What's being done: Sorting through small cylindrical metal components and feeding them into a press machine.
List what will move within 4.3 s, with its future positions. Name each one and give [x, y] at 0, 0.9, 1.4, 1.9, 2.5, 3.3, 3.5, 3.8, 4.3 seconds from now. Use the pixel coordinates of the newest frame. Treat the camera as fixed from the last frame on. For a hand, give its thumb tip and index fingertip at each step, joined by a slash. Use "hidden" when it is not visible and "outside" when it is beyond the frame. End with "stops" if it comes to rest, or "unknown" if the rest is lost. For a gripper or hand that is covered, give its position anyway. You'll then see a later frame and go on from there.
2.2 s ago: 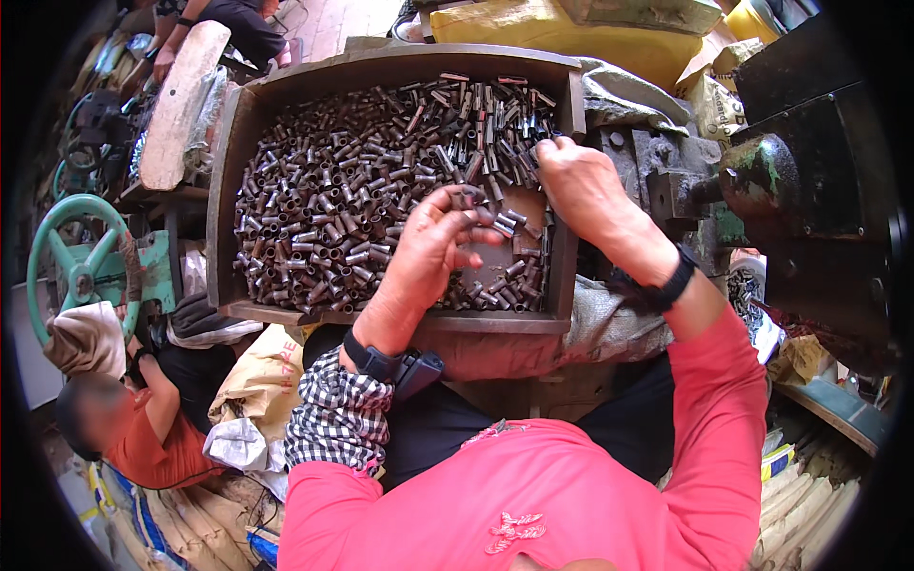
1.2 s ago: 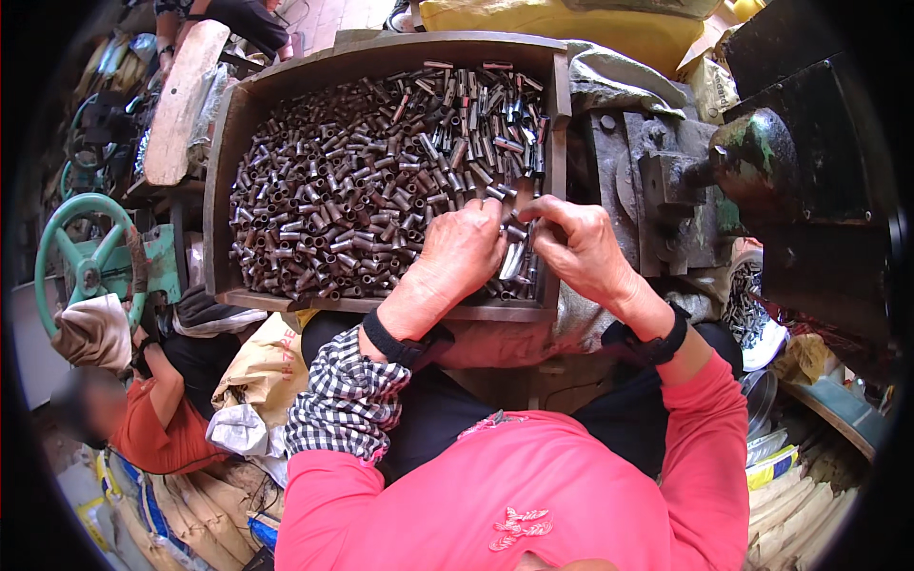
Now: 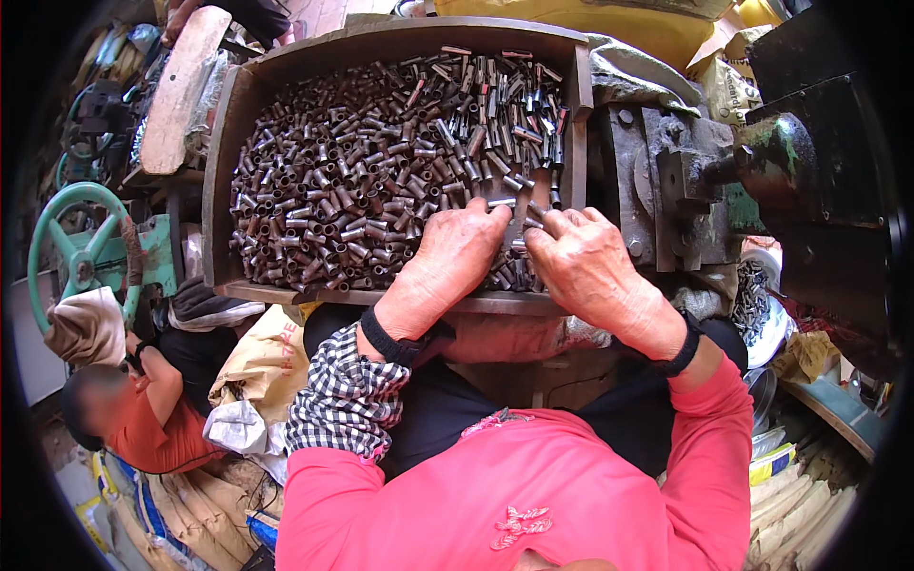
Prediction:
red plaid cloth: hidden hidden hidden hidden hidden [837, 305] [845, 313] [883, 323] hidden
bunch of short metal sleeves: hidden [485, 198] [489, 201] [496, 212] [493, 216] [606, 171] [605, 148] [614, 148] [641, 165]
slim metal cylinder: hidden [551, 207] [537, 207] [537, 213] [523, 229] [635, 183] [632, 158] [639, 158] [658, 176]
left hand: [496, 241]/[488, 222] [503, 207]/[510, 198] [518, 212]/[515, 203] [523, 222]/[521, 209] [519, 227]/[521, 222] [626, 185]/[619, 178] [622, 159]/[616, 156] [627, 161]/[624, 160] [658, 180]/[651, 175]
right hand: [542, 259]/[544, 251] [557, 207]/[552, 197] [565, 194]/[559, 198] [566, 199]/[563, 205] [542, 217]/[544, 216] [846, 319]/[863, 308] [854, 325]/[873, 314] unknown

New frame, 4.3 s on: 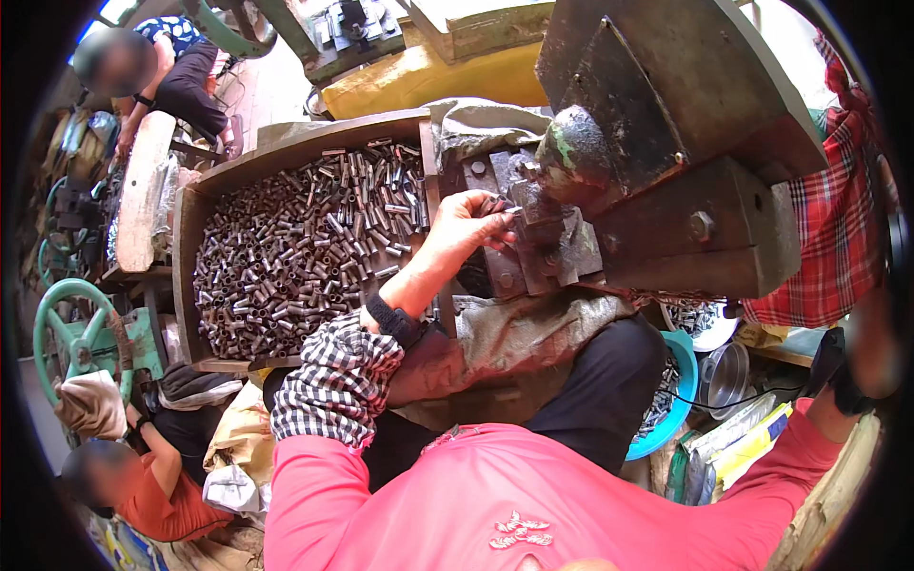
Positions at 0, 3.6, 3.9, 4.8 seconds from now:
red plaid cloth: [828, 228] [831, 265] [779, 297] [779, 297]
left hand: [510, 215]/[507, 211] [449, 229]/[443, 215] [401, 305]/[398, 289] [403, 323]/[397, 309]
right hand: [875, 267]/[880, 229] [860, 275]/[858, 260] [734, 340]/[760, 309] [435, 272]/[432, 266]

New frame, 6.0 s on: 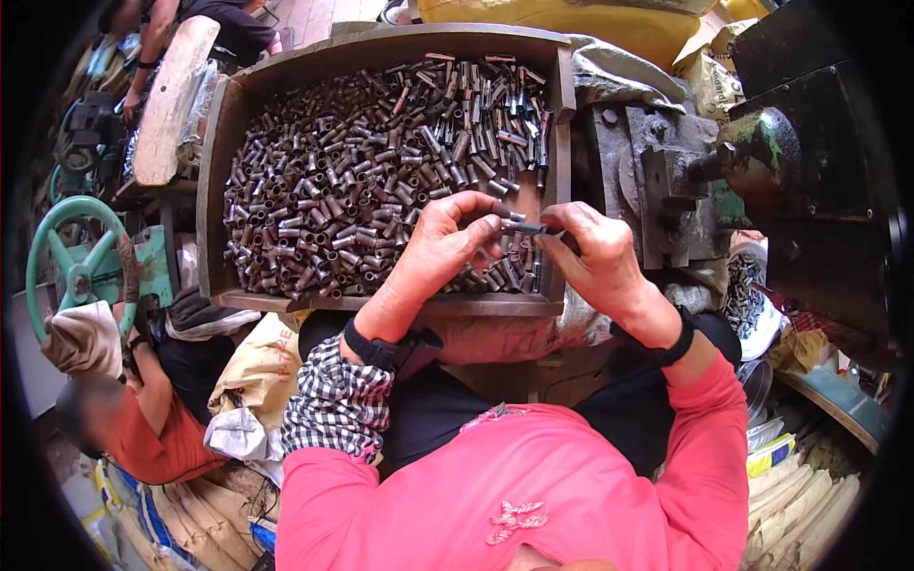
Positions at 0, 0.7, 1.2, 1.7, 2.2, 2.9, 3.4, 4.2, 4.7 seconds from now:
slim metal cylinder: [527, 227] [533, 217] [531, 218] [530, 229] [547, 225] [532, 227] [522, 304] hidden hidden
left hand: [498, 221]/[504, 214] [500, 217]/[510, 208] [501, 218]/[511, 207] [504, 221]/[514, 216] [509, 222]/[518, 217] [516, 229]/[518, 222] [522, 319]/[536, 267] [465, 209]/[475, 193] [507, 264]/[504, 247]
right hand: [551, 237]/[558, 222] [556, 220]/[557, 211] [555, 219]/[556, 214] [551, 231]/[552, 218] [557, 222]/[550, 210] [558, 217]/[553, 224] [541, 285]/[541, 285] [530, 174]/[532, 162] [528, 193]/[528, 178]

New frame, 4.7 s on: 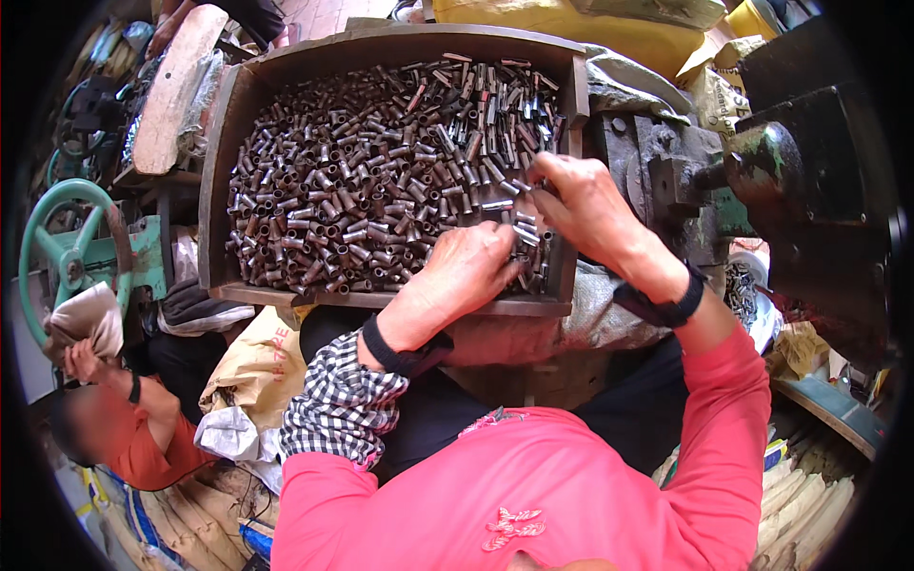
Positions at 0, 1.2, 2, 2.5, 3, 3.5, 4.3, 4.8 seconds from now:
handful of short metal sleeves: hidden hidden [520, 222] [529, 232] [513, 220] [518, 222] [481, 202] [457, 190]
slim metal cylinder: hidden hidden [553, 235] [568, 224] [548, 239] [551, 230] [552, 255] hidden
left hand: [515, 266]/[513, 249] [505, 250]/[492, 237] [524, 232]/[533, 225] [539, 248]/[539, 236] [524, 232]/[527, 222] [528, 228]/[534, 220] [542, 269]/[557, 228] [457, 193]/[466, 177]
right hand: [540, 196]/[541, 181] [557, 238]/[558, 232] [575, 226]/[568, 228] [589, 213]/[585, 218] [571, 229]/[569, 233] [575, 221]/[568, 226] [570, 239]/[572, 244] [544, 237]/[544, 231]

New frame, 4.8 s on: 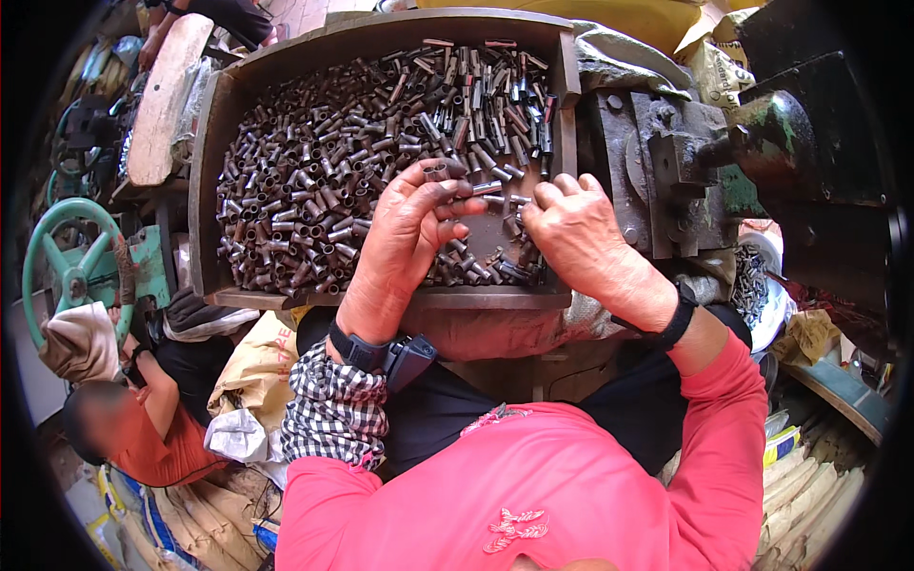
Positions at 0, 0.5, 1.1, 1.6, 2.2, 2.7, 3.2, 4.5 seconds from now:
handful of short metal sleeves: [446, 180] [473, 196] [503, 213] [496, 205] [499, 208] [490, 205] [533, 206] [633, 149]
slim metal cylinder: hidden hidden [539, 214] [535, 213] [535, 215] [523, 217] [571, 218] [647, 163]
left hand: [445, 183]/[455, 166] [495, 232]/[506, 210] [515, 225]/[511, 211] [517, 217]/[518, 207] [520, 218]/[523, 212] [511, 212]/[519, 208] [553, 219]/[551, 211] [650, 165]/[642, 159]
right hand: [541, 224]/[541, 219] [535, 213]/[537, 205] [551, 219]/[547, 213] [558, 207]/[548, 205] [558, 207]/[555, 202] [537, 214]/[537, 211] unknown

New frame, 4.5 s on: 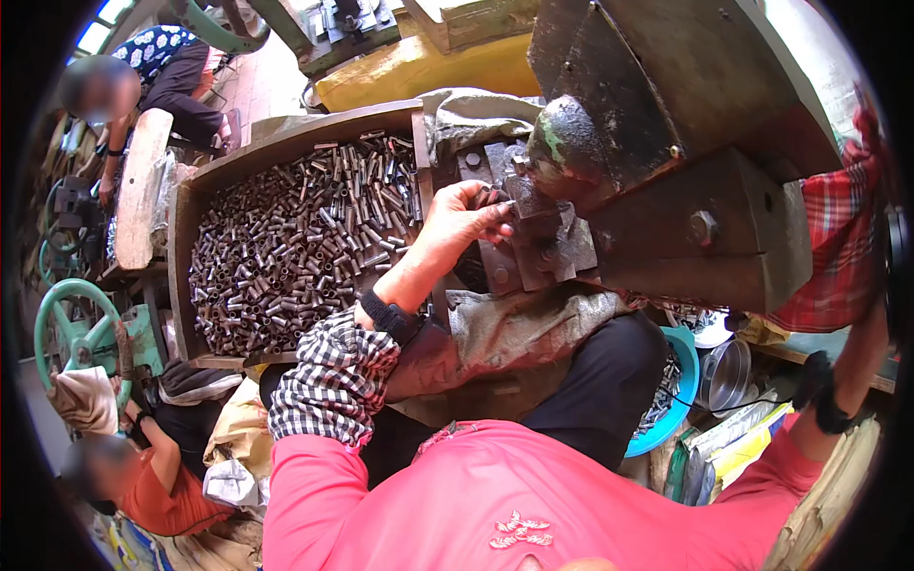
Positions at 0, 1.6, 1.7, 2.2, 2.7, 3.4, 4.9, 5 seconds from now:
red plaid cloth: hidden hidden [848, 241] [814, 297] [845, 249] [853, 255] hidden hidden
handful of short metal sleeves: [490, 197] [474, 209] [485, 204] [490, 198] [489, 204] [507, 210] hidden hidden
left hand: [507, 207]/[503, 203] [491, 216]/[497, 206] [498, 209]/[502, 203] [504, 208]/[502, 201] [485, 206]/[496, 190] [508, 206]/[510, 199] [380, 324]/[379, 314] [379, 323]/[378, 314]

